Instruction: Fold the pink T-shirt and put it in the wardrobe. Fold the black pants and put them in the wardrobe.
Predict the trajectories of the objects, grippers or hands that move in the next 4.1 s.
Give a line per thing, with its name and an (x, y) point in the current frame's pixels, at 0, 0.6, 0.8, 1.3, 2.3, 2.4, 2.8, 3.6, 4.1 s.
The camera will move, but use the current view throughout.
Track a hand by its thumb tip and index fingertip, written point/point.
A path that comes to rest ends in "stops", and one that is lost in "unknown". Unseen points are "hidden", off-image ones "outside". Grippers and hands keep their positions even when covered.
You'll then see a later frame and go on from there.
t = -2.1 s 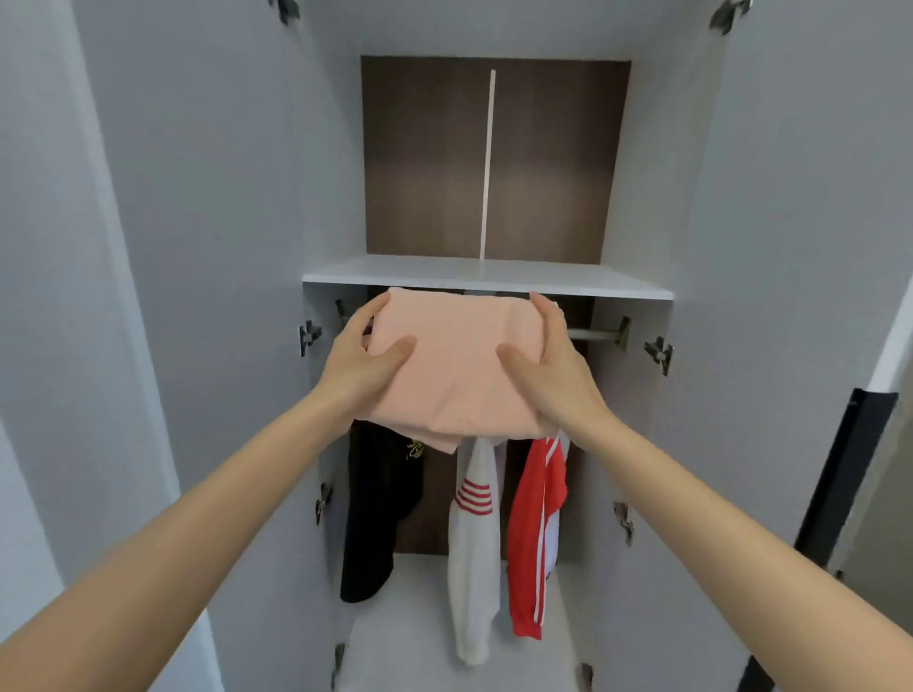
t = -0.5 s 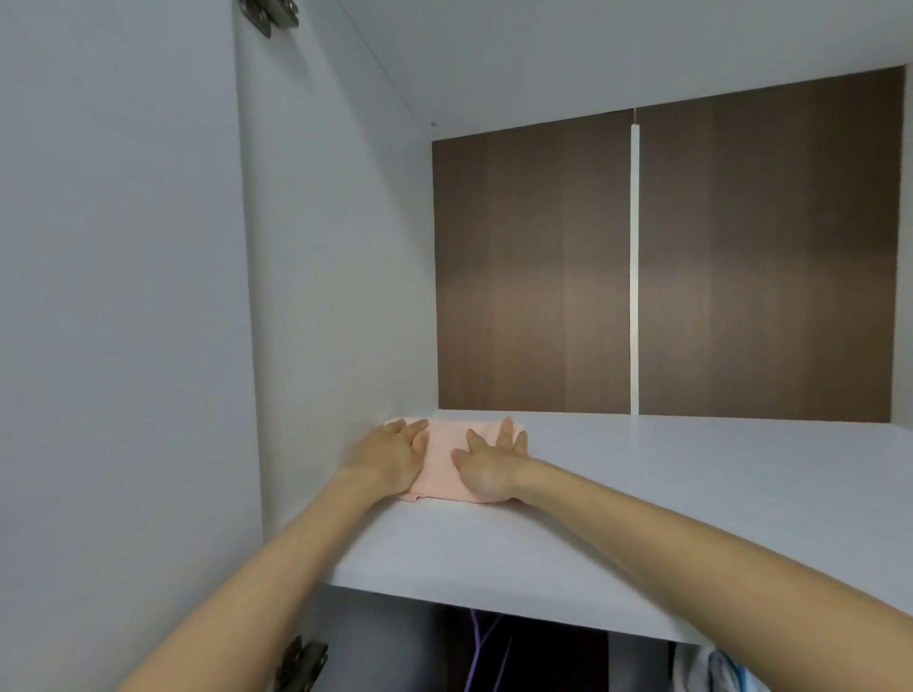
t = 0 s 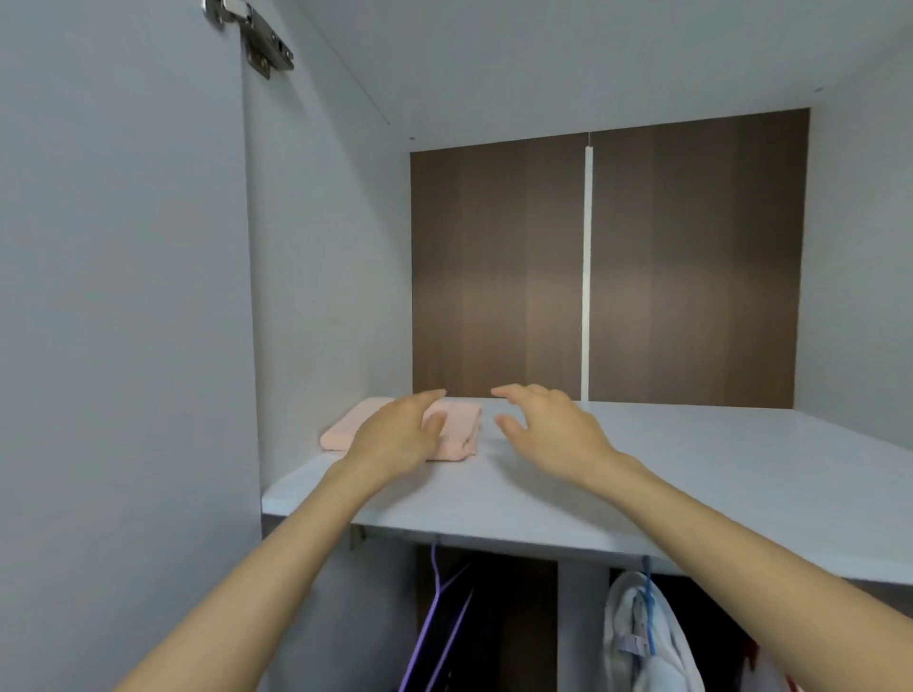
left hand: (440, 409)/(442, 385) (637, 599)/(614, 499) outside unknown
right hand: (501, 408)/(493, 382) (775, 633)/(725, 577) outside unknown

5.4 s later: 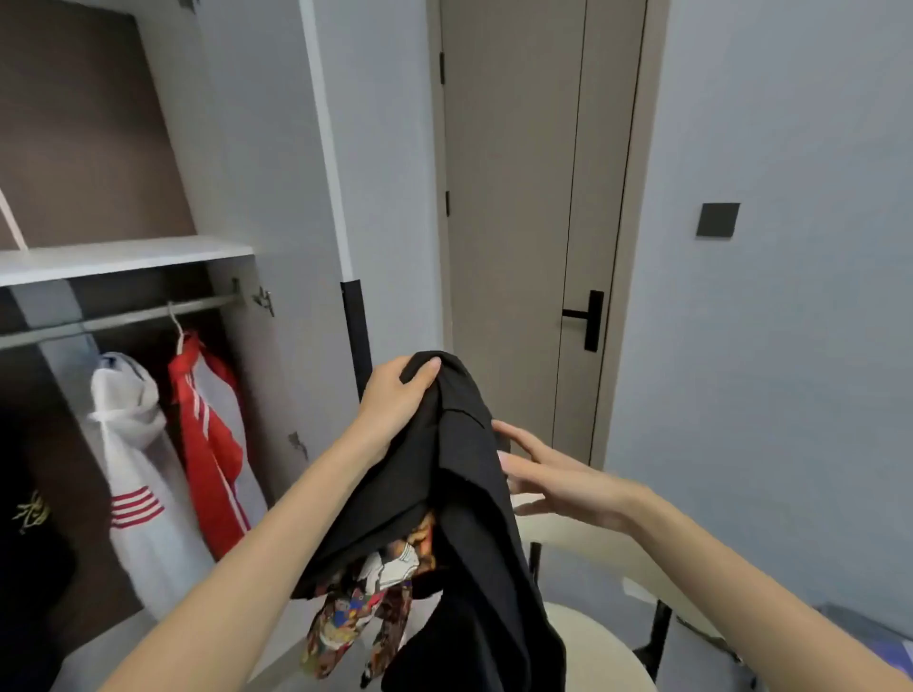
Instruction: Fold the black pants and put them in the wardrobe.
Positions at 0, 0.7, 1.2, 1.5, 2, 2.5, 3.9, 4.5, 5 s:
black garment with teddy-bear print panel: (454, 521) (377, 571) (506, 576) (542, 596) (533, 632) (550, 650) (565, 639) (553, 683) outside
left hand: (435, 358)/(443, 369) (358, 481)/(344, 420) (511, 584)/(452, 470) (464, 545)/(482, 494) (453, 560)/(453, 509) (463, 526)/(462, 531) (509, 560)/(506, 545) outside outside
right hand: (488, 453)/(487, 422) (428, 418)/(420, 421) (494, 410)/(487, 419) (560, 452)/(558, 450) (650, 545)/(627, 510) (733, 546)/(713, 510) (603, 575)/(594, 573) outside outside

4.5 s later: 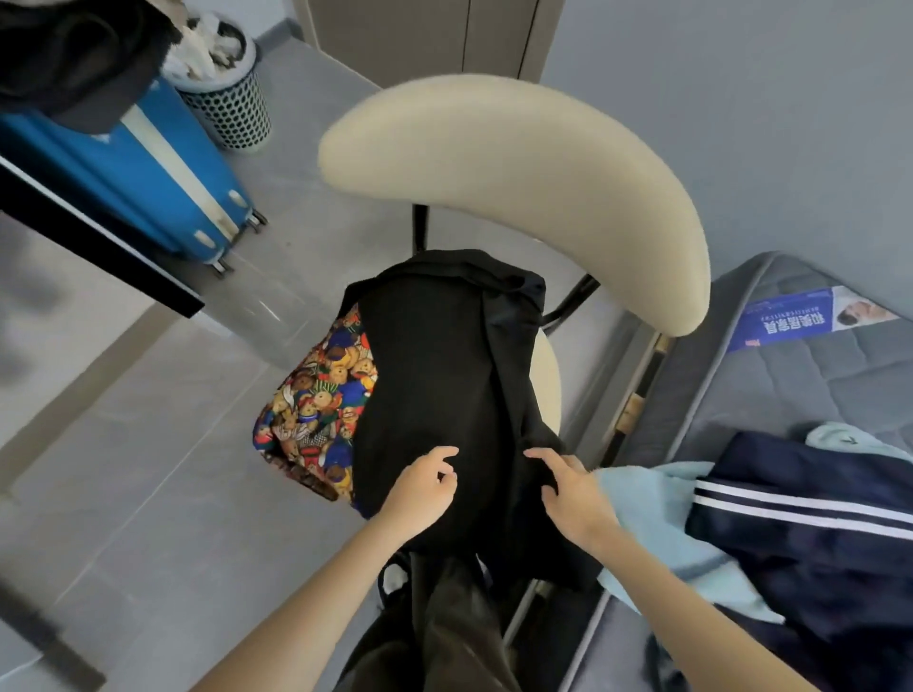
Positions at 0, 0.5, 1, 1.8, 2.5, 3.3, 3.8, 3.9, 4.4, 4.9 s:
black garment with teddy-bear print panel: (435, 407) (442, 423) (457, 424) (447, 422) (427, 422) (423, 416) (442, 410) (454, 402) (466, 402) (464, 405)
left hand: (451, 469)/(457, 445) (518, 550)/(498, 502) (550, 513)/(493, 485) (397, 446)/(396, 447) (351, 479)/(333, 441) (397, 469)/(402, 421) (458, 483)/(448, 434) (466, 467)/(451, 420) (443, 431)/(416, 391) (356, 437)/(311, 422)
right hand: (548, 484)/(525, 449) (517, 488)/(522, 480) (556, 427)/(550, 434) (558, 417)/(562, 418) (490, 475)/(493, 416) (526, 469)/(544, 441) (557, 402)/(558, 413) (581, 377)/(582, 393) (570, 408)/(577, 373) (464, 495)/(436, 448)

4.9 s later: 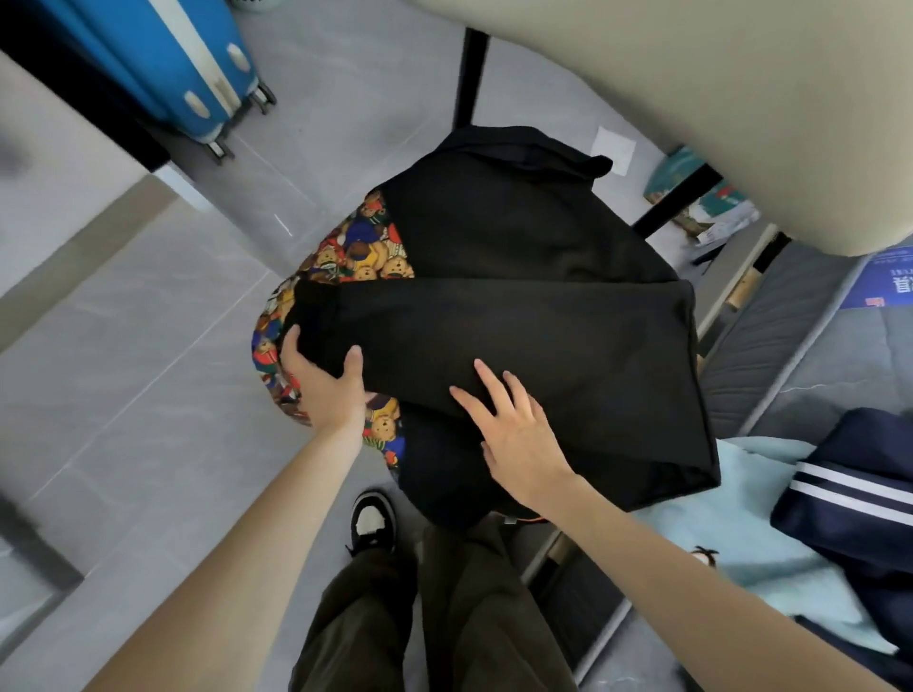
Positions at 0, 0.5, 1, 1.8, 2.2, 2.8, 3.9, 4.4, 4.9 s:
black garment with teddy-bear print panel: (499, 328) (476, 341) (446, 321) (398, 359) (358, 388) (440, 345) (481, 342) (490, 331) (484, 333)
left hand: (357, 351)/(300, 325) (306, 409)/(305, 395) (293, 385)/(280, 371) (144, 516)/(112, 535) (100, 482)/(122, 489) (396, 316)/(406, 358) (407, 356)/(429, 360) (448, 392)/(458, 344) (449, 401)/(435, 336)
right hand: (487, 439)/(458, 377) (456, 428)/(435, 402) (334, 374)/(326, 356) (342, 385)/(330, 359) (292, 423)/(279, 398) (510, 381)/(511, 370) (562, 418)/(551, 417) (565, 363)/(559, 310) (566, 388)/(553, 337)

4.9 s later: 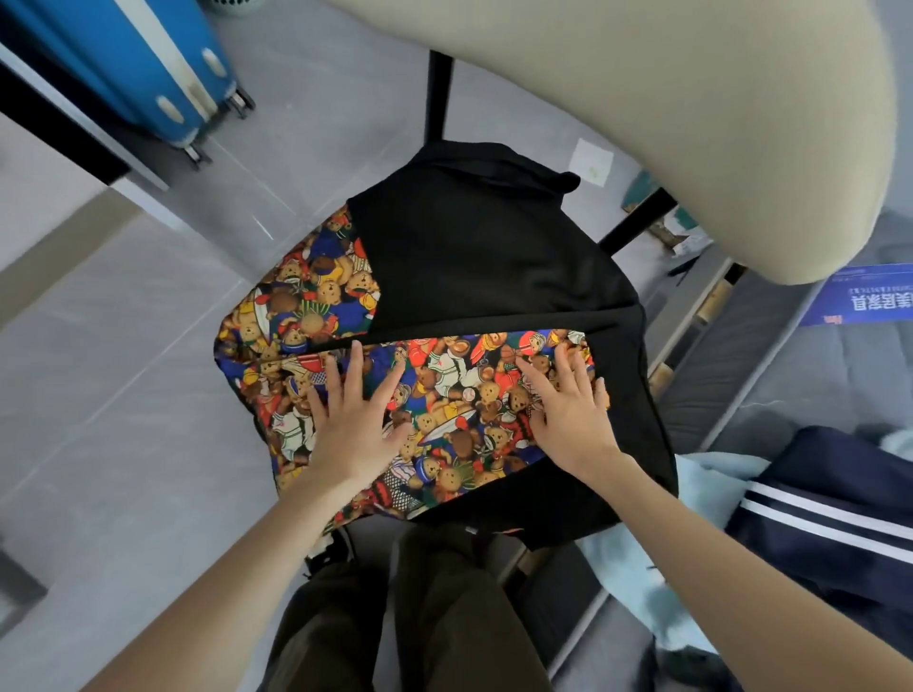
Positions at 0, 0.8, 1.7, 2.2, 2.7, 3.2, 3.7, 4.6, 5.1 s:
black garment with teddy-bear print panel: (449, 350) (440, 348) (444, 352) (436, 348) (441, 344) (441, 359) (438, 372) (433, 305) (424, 301)
left hand: (414, 417)/(400, 352) (402, 549)/(437, 465) (442, 522)/(430, 467) (409, 457)/(417, 437) (462, 484)/(379, 427) (360, 530)/(381, 473) (307, 504)/(329, 476) (353, 338)/(341, 300) (260, 383)/(198, 396)
right hand: (531, 405)/(519, 353) (579, 518)/(508, 475) (593, 400)/(579, 376) (525, 443)/(503, 415) (519, 356)/(529, 389) (534, 455)/(539, 456) (523, 463)/(534, 450) (485, 360)/(488, 313) (396, 377)/(388, 334)

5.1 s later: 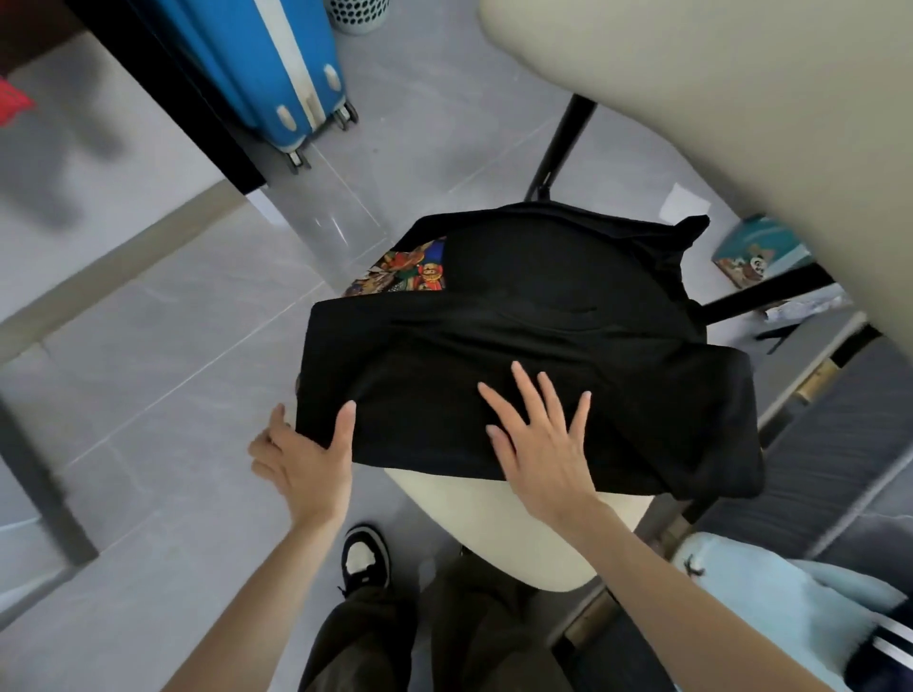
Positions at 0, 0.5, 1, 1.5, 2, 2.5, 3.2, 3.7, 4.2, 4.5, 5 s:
black garment with teddy-bear print panel: (528, 350) (500, 363) (485, 366) (494, 362) (509, 361) (498, 360) (503, 353) (509, 357) (522, 375) (514, 436) (527, 451)
left hand: (351, 410)/(288, 411) (288, 380)/(282, 417) (341, 420)/(332, 373) (602, 458)/(555, 387) (617, 465)/(542, 383) (616, 472)/(544, 386) (577, 434)/(538, 354) (410, 516)/(452, 422) (395, 475)/(446, 416) (368, 543)/(439, 502) (394, 432)/(423, 405)
right hand: (489, 426)/(485, 379) (484, 452)/(414, 391) (467, 478)/(431, 420) (714, 433)/(736, 430) (759, 405)/(756, 427) (753, 416)/(744, 438) (710, 369)/(734, 359) (577, 509)/(573, 425) (656, 477)/(587, 425) (678, 571)/(596, 520) (706, 536)/(650, 496)

